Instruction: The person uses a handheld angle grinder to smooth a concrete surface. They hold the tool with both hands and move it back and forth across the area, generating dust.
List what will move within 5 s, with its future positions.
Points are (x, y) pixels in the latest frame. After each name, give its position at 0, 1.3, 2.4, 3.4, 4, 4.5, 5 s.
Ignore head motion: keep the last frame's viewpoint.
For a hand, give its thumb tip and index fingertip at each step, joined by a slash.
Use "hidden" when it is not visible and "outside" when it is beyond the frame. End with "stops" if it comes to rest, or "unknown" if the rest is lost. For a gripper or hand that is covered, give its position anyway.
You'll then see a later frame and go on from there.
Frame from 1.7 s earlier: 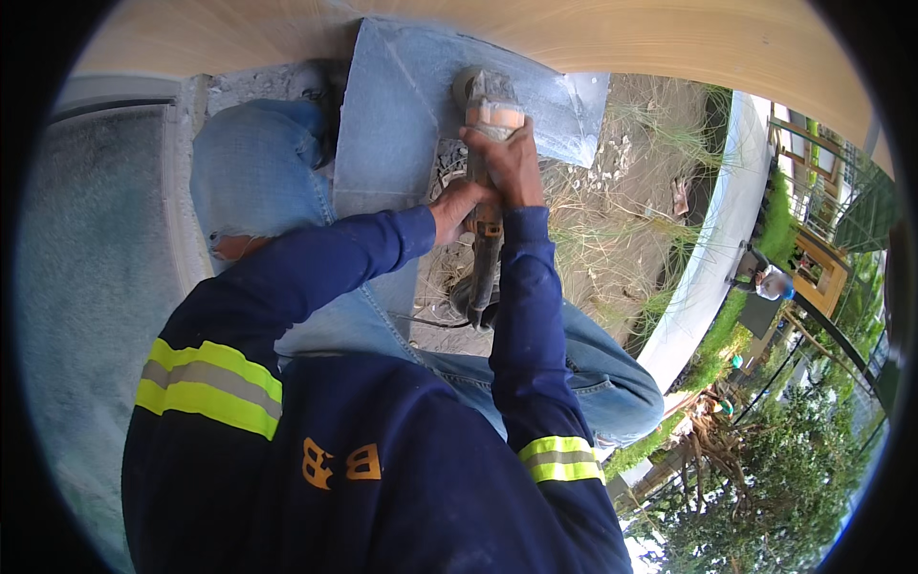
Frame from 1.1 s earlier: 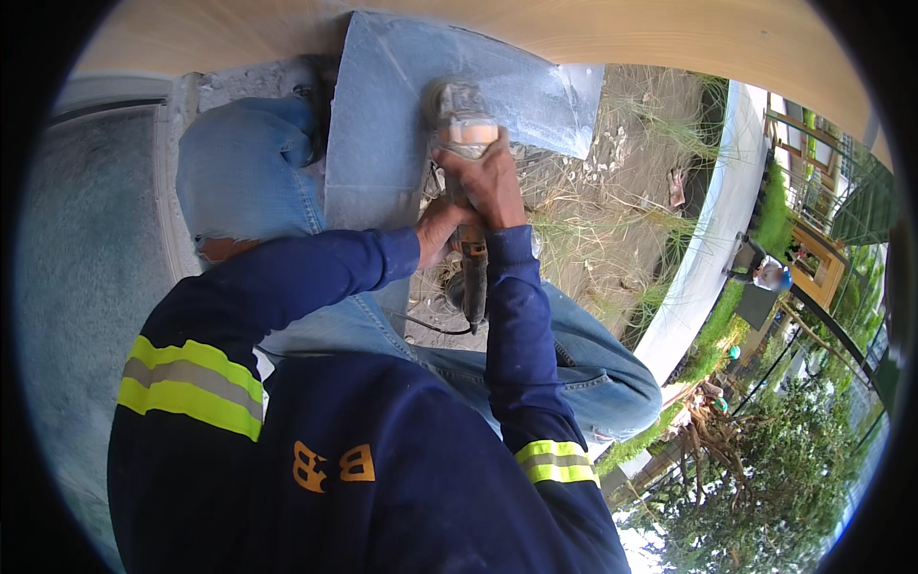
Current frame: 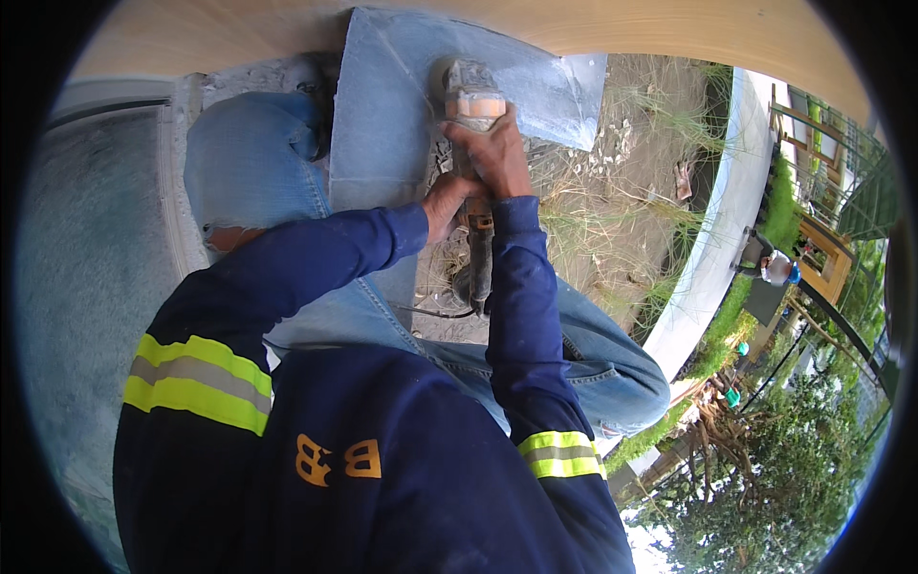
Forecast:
dusty orange corded angle grinder: (478, 162) (480, 155) (491, 147) (477, 184) (496, 192) (493, 193) (486, 202)
left hand: (489, 191)/(495, 187) (493, 183)/(498, 178) (502, 168)/(505, 166) (490, 216)/(494, 202) (499, 224)/(506, 217) (499, 227)/(505, 215) (494, 240)/(499, 226)
right hand: (447, 129)/(488, 113) (452, 121)/(492, 107) (469, 104)/(503, 97) (455, 154)/(494, 145) (481, 155)/(518, 151) (477, 160)/(514, 155) (467, 169)/(505, 159)

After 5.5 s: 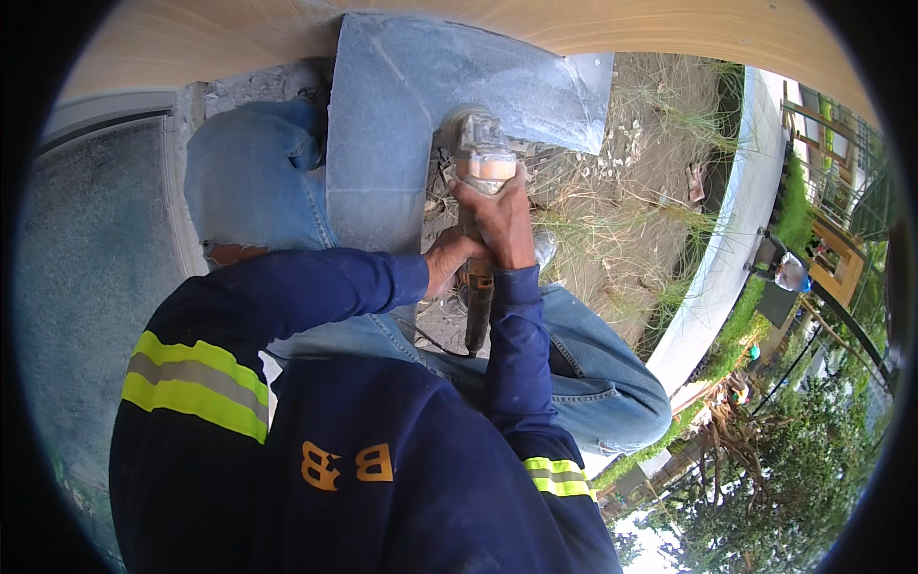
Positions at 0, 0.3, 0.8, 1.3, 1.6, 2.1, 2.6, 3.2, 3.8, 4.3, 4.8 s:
dusty orange corded angle grinder: (482, 212) (496, 211) (495, 217) (489, 216) (494, 218) (486, 211) (492, 208) (510, 205) (498, 194) (473, 172) (495, 191)
left hand: (493, 248)/(502, 235) (501, 246)/(510, 237) (508, 258)/(514, 247) (502, 254)/(511, 244) (503, 255)/(511, 248) (498, 253)/(506, 243) (503, 247)/(511, 241) (515, 235)/(522, 231) (499, 230)/(506, 225) (481, 207)/(494, 207) (502, 218)/(509, 213)
right hand: (458, 181)/(496, 166) (471, 175)/(508, 164) (472, 185)/(510, 172) (465, 185)/(503, 168) (473, 186)/(510, 173) (459, 183)/(500, 167) (467, 176)/(505, 162) (492, 163)/(528, 158) (474, 167)/(521, 152) stops

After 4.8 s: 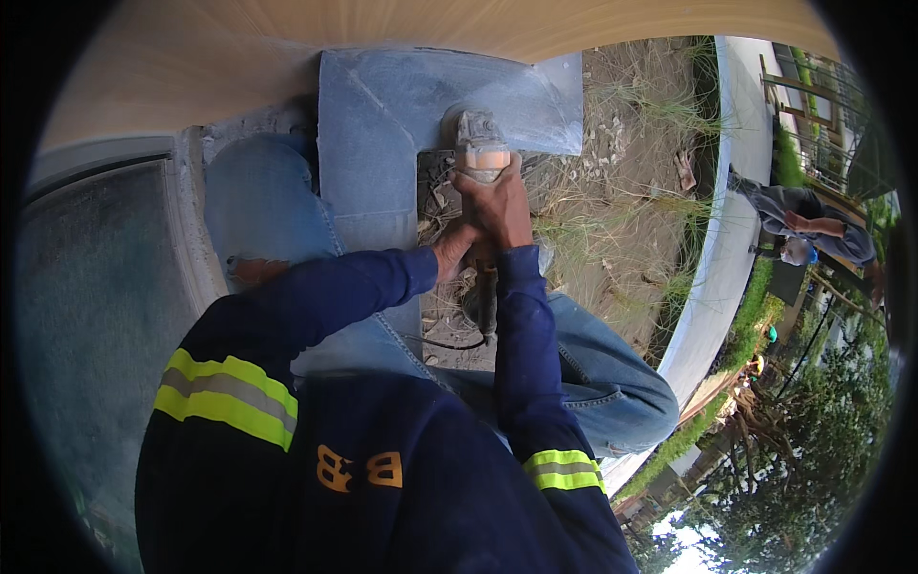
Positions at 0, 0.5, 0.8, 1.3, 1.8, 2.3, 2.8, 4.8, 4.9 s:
right hand: (458, 178)/(499, 163) (470, 171)/(507, 159) (451, 179)/(491, 158) (454, 163)/(491, 148) (454, 160)/(494, 144) (463, 160)/(506, 146) (453, 167)/(496, 151) (461, 270)/(487, 244) (461, 272)/(486, 247)

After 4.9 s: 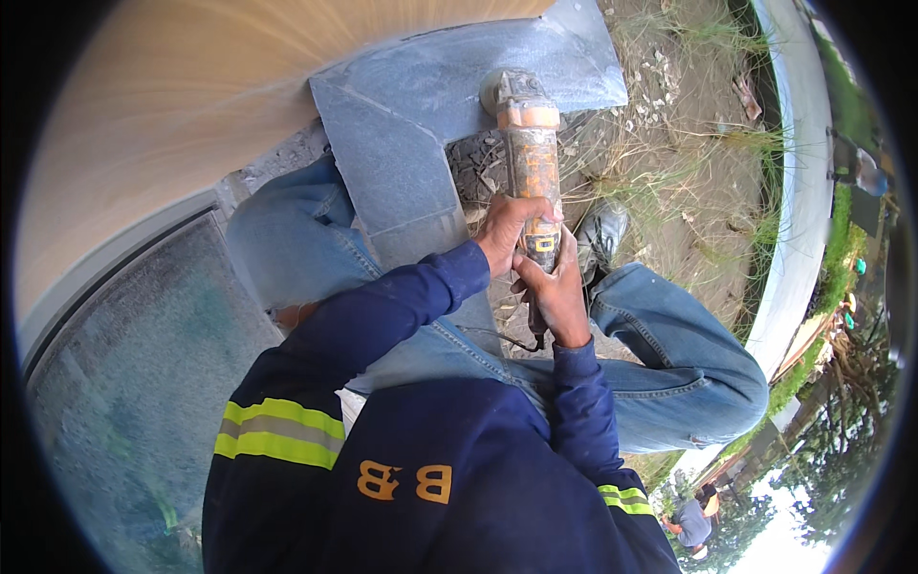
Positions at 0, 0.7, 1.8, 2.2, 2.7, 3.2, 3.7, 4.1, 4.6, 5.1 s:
dusty orange corded angle grinder: (534, 175) (550, 173) (534, 194) (536, 192) (533, 194) (529, 182) (540, 177) (538, 176) (504, 175) (520, 159)
left hand: (548, 214)/(553, 210) (569, 201)/(565, 191) (560, 215)/(557, 212) (561, 212)/(559, 209) (561, 215)/(557, 207) (561, 207)/(558, 199) (568, 205)/(566, 196) (564, 202)/(563, 194) (535, 197)/(532, 190) (547, 185)/(545, 180)
right hand: (517, 260)/(544, 225) (536, 255)/(566, 226) (527, 280)/(558, 248) (529, 278)/(562, 245) (531, 280)/(563, 244) (532, 272)/(564, 238) (537, 267)/(566, 242) (535, 265)/(563, 239) (517, 263)/(544, 225) (523, 250)/(553, 215)

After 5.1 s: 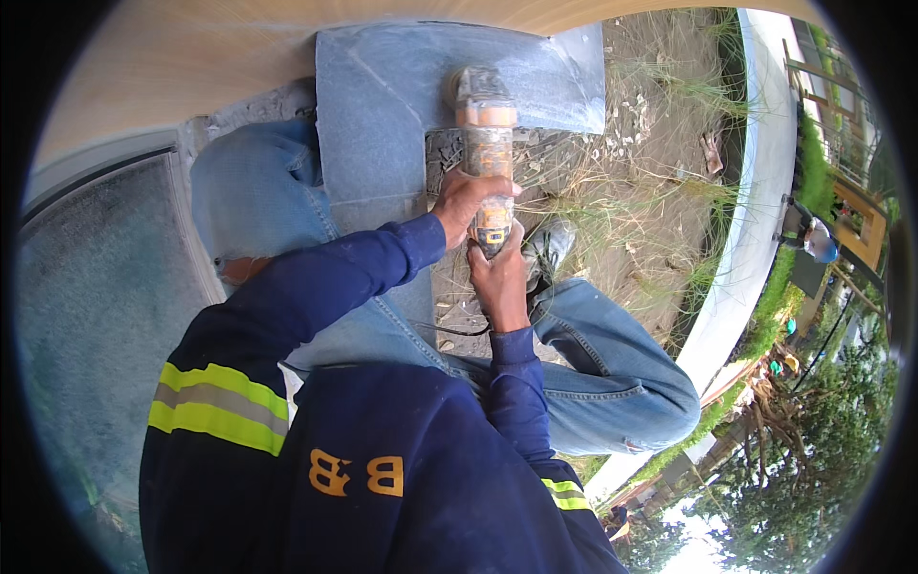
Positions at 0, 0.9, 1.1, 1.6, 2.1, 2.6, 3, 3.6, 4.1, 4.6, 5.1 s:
dusty orange corded angle grinder: (489, 164) (503, 158) (487, 164) (501, 165) (505, 162) (497, 156) (461, 184) (477, 177) (482, 163) (495, 154) (497, 139)
left hand: (512, 191)/(509, 187) (522, 189)/(520, 181) (513, 192)/(511, 181) (522, 193)/(519, 181) (521, 192)/(518, 183) (515, 186)/(513, 176) (491, 210)/(489, 201) (504, 203)/(503, 195) (506, 189)/(503, 181) (516, 179)/(513, 169) (517, 165)/(514, 156)
right hand: (473, 251)/(507, 223) (474, 241)/(512, 217) (470, 247)/(507, 219) (474, 243)/(511, 219) (475, 241)/(512, 218) (470, 238)/(507, 217) (457, 269)/(495, 237) (467, 261)/(506, 231) (470, 248)/(506, 220) (474, 236)/(510, 214) (472, 223)/(507, 201)

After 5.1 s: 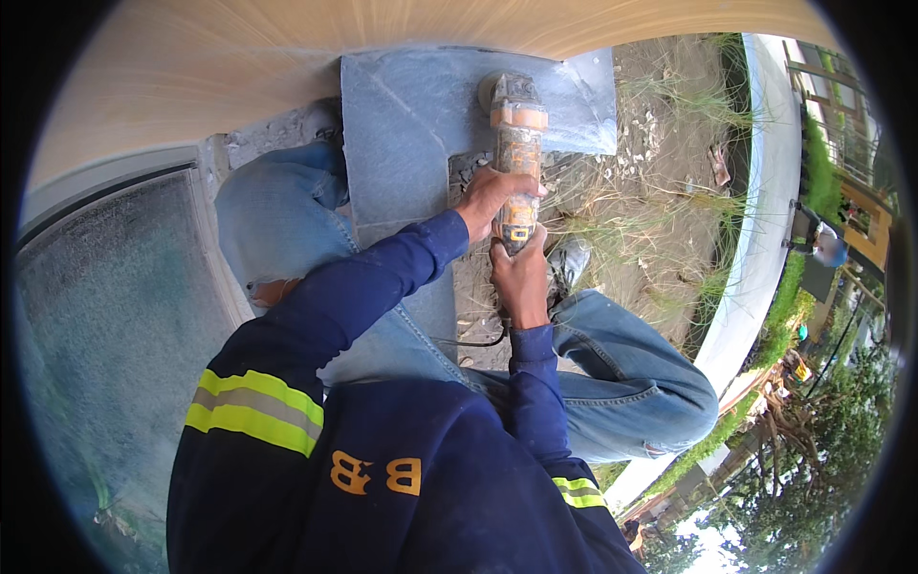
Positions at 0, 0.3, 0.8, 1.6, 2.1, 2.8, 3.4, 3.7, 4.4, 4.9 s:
dusty orange corded angle grinder: (518, 164) (508, 168) (510, 162) (535, 153) (515, 140) (531, 145) (510, 155) (512, 153) (474, 158) (486, 148)
left hand: (538, 188)/(534, 180) (534, 191)/(529, 181) (533, 186)/(528, 177) (553, 177)/(548, 172) (540, 164)/(535, 160) (553, 172)/(546, 168) (538, 178)/(532, 174) (536, 175)/(530, 172) (507, 178)/(503, 176) (515, 172)/(511, 167)
right hand: (494, 244)/(528, 222) (497, 247)/(529, 225) (494, 245)/(526, 221) (506, 230)/(530, 223) (501, 222)/(526, 207) (511, 226)/(533, 213) (501, 238)/(528, 223) (500, 236)/(526, 217) (485, 246)/(512, 220) (491, 235)/(518, 210)

